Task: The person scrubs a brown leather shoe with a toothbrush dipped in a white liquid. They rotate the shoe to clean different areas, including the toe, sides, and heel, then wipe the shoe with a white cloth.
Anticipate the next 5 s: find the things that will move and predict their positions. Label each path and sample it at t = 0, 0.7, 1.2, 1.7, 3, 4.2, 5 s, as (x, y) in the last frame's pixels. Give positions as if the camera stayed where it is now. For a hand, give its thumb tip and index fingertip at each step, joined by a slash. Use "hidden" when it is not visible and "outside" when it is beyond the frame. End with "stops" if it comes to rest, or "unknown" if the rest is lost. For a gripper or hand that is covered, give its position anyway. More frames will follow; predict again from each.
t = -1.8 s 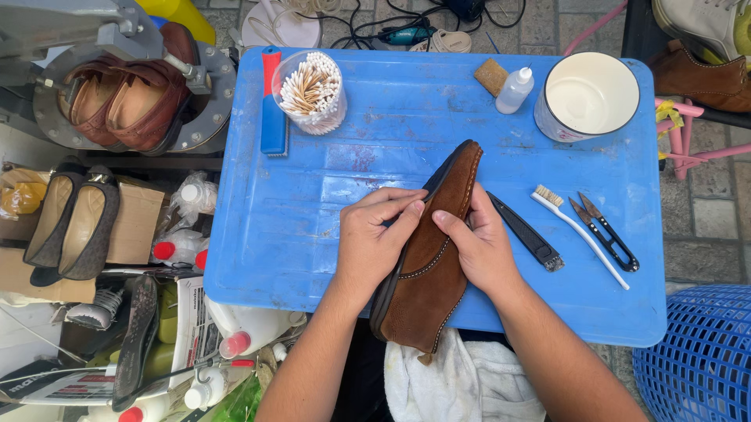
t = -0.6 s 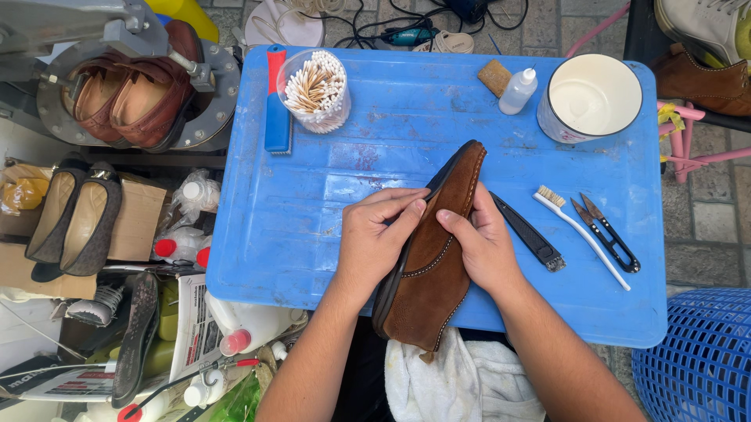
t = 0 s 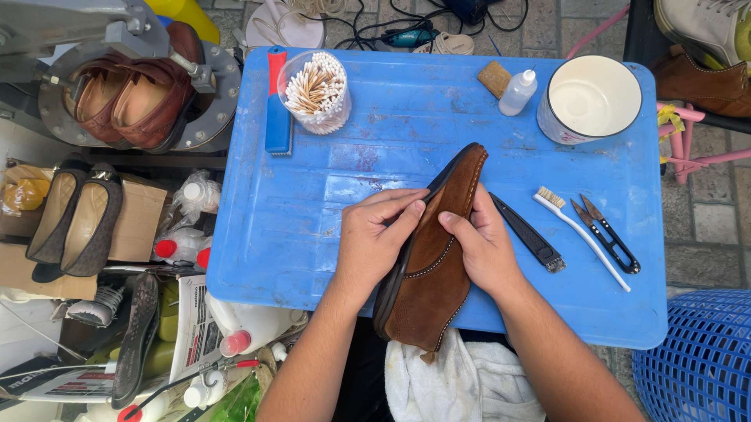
brown suede shoe: (433, 253) (435, 252) (434, 251) (435, 252) (433, 233) (418, 215) (413, 217)
left hand: (419, 203)/(423, 191) (425, 211)/(424, 195) (422, 209)/(423, 195) (421, 209)/(422, 195) (427, 260)/(409, 177) (405, 214)/(385, 163) (429, 223)/(417, 187)
right hand: (445, 216)/(442, 190) (435, 223)/(448, 181) (436, 223)/(449, 176) (439, 225)/(452, 175) (497, 209)/(463, 171) (452, 223)/(454, 171) (447, 232)/(436, 201)

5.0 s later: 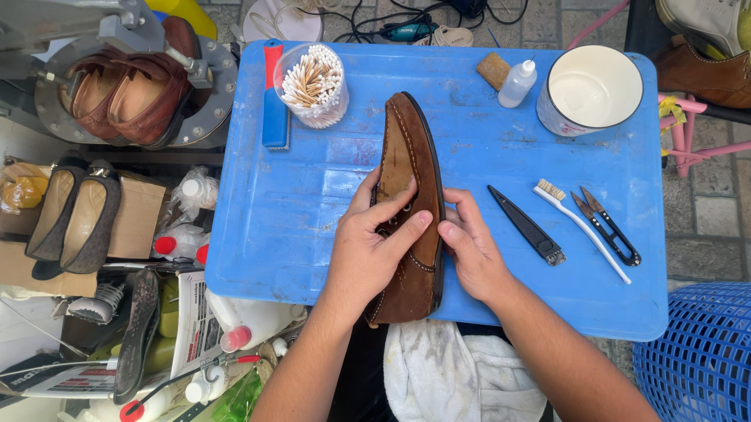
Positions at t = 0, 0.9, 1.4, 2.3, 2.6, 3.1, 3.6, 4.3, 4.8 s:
brown suede shoe: (410, 211) (413, 161) (411, 162) (416, 187) (411, 203) (386, 194) (435, 209) (441, 220) (403, 223)
left hand: (426, 217)/(414, 181) (434, 218)/(402, 194) (431, 217)/(405, 193) (391, 226)/(386, 191) (380, 220)/(383, 198) (362, 200)/(351, 145) (470, 303)/(458, 249) (436, 286)/(412, 228) (342, 239)/(364, 219)
right hand: (444, 225)/(434, 194) (439, 231)/(448, 167) (443, 228)/(449, 167) (432, 247)/(444, 172) (441, 262)/(495, 149) (430, 237)/(432, 181) (478, 202)/(470, 155) (437, 222)/(474, 168) (496, 201)/(493, 196)

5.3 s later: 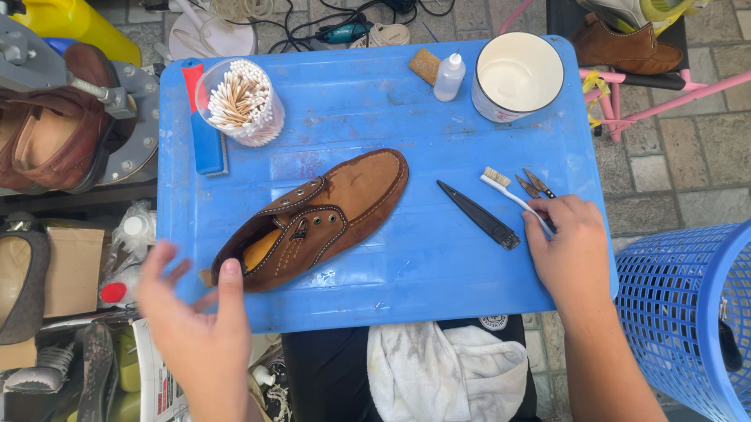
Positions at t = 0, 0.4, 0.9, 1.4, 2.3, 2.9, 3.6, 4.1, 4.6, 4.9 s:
brown suede shoe: (311, 223) (318, 218) (325, 223) (321, 225) (351, 219) (351, 221) (353, 221) (357, 224) stops
white toothbrush: (528, 210) (572, 125) (535, 96) (562, 90) (404, 235) (415, 237) (537, 95) (473, 186) (429, 204) (428, 199)
left hand: (229, 271)/(178, 251) (327, 250)/(300, 216) (329, 254)/(317, 250) (341, 250)/(299, 248) (325, 198)/(350, 195) (318, 195)/(348, 191) (327, 192)/(358, 192) (328, 198)/(356, 194) stops
right hand: (527, 215)/(532, 206) (579, 140)/(587, 125) (558, 100)/(545, 99) (569, 110)/(572, 88) (413, 255)/(410, 243) (420, 259)/(415, 254) (557, 93)/(547, 90) (486, 201)/(482, 182) (439, 216)/(435, 203) (434, 211)/(431, 196)

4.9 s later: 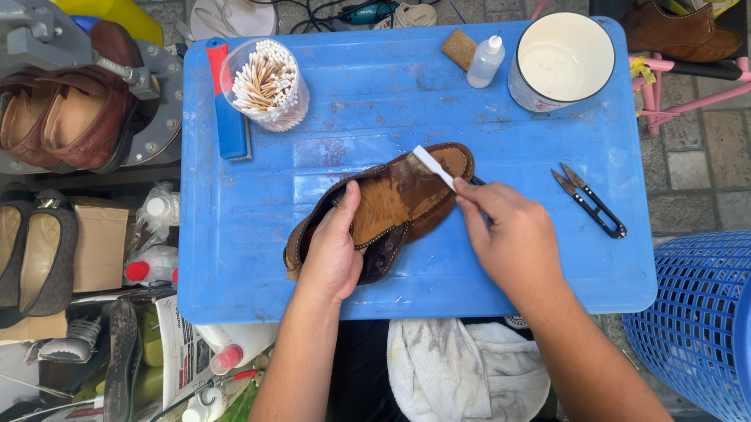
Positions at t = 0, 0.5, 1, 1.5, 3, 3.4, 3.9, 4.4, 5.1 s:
white toothbrush: (456, 188) (435, 204) (454, 215) (471, 188) (573, 118) (585, 92) (510, 173) (481, 184) (484, 190)
right hand: (463, 200)/(460, 184) (441, 220)/(438, 206) (455, 233)/(450, 217) (470, 200)/(471, 190) (587, 116)/(575, 126) (572, 75)/(570, 89) (524, 194)/(516, 171) (480, 211)/(478, 190) (487, 212)/(487, 198)

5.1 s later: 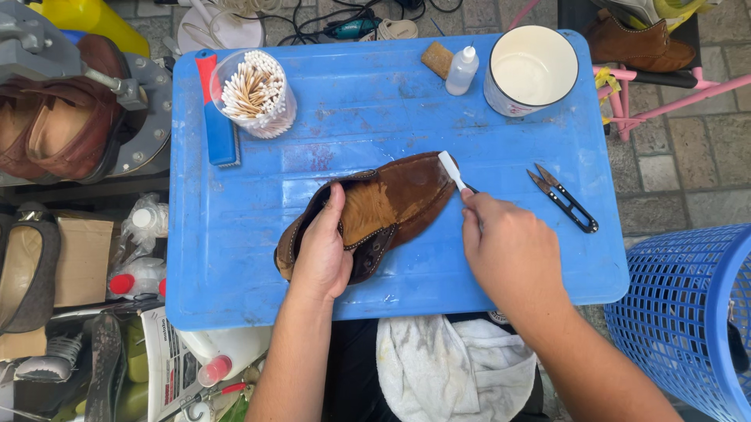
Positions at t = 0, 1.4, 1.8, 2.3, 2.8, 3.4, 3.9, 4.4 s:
white toothbrush: (465, 193) (414, 244) (427, 237) (409, 228) (568, 85) (556, 88) (490, 176) (435, 199)
left hand: (334, 189)/(360, 181) (332, 188)/(360, 184) (330, 188)/(363, 184) (328, 187)/(361, 183) (380, 254)/(348, 235) (384, 301)/(371, 286) (366, 199)/(334, 219) (373, 175)/(366, 182)
right hand: (468, 214)/(468, 201) (417, 265)/(413, 257) (432, 256)/(428, 250) (415, 245)/(414, 238) (569, 115)/(569, 83) (558, 100)/(559, 78) (503, 197)/(496, 165) (442, 214)/(437, 197)

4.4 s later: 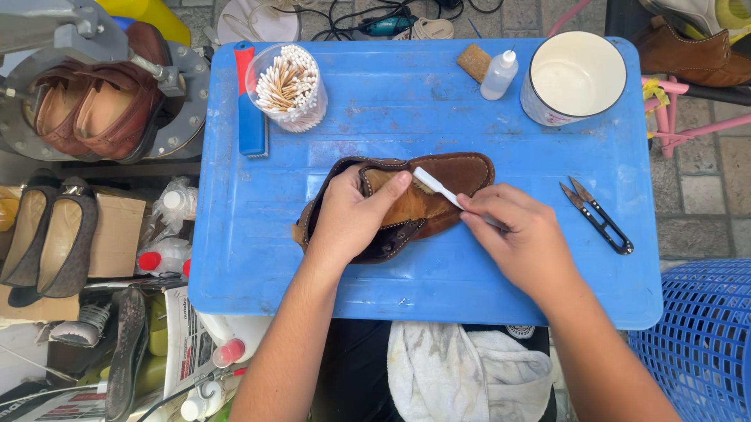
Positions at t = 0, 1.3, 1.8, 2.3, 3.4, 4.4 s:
white toothbrush: (460, 203) (479, 226) (494, 209) (465, 229) (618, 82) (466, 209)
left hand: (397, 174)/(389, 180) (387, 170)/(405, 186) (377, 168)/(396, 182) (371, 169)/(391, 180) (416, 241)/(407, 195) (417, 244)/(408, 201)
right hand: (466, 219)/(461, 201) (491, 237)/(489, 222) (499, 224)/(498, 211) (470, 244)/(466, 228) (630, 95)/(630, 86) (477, 217)/(475, 207)

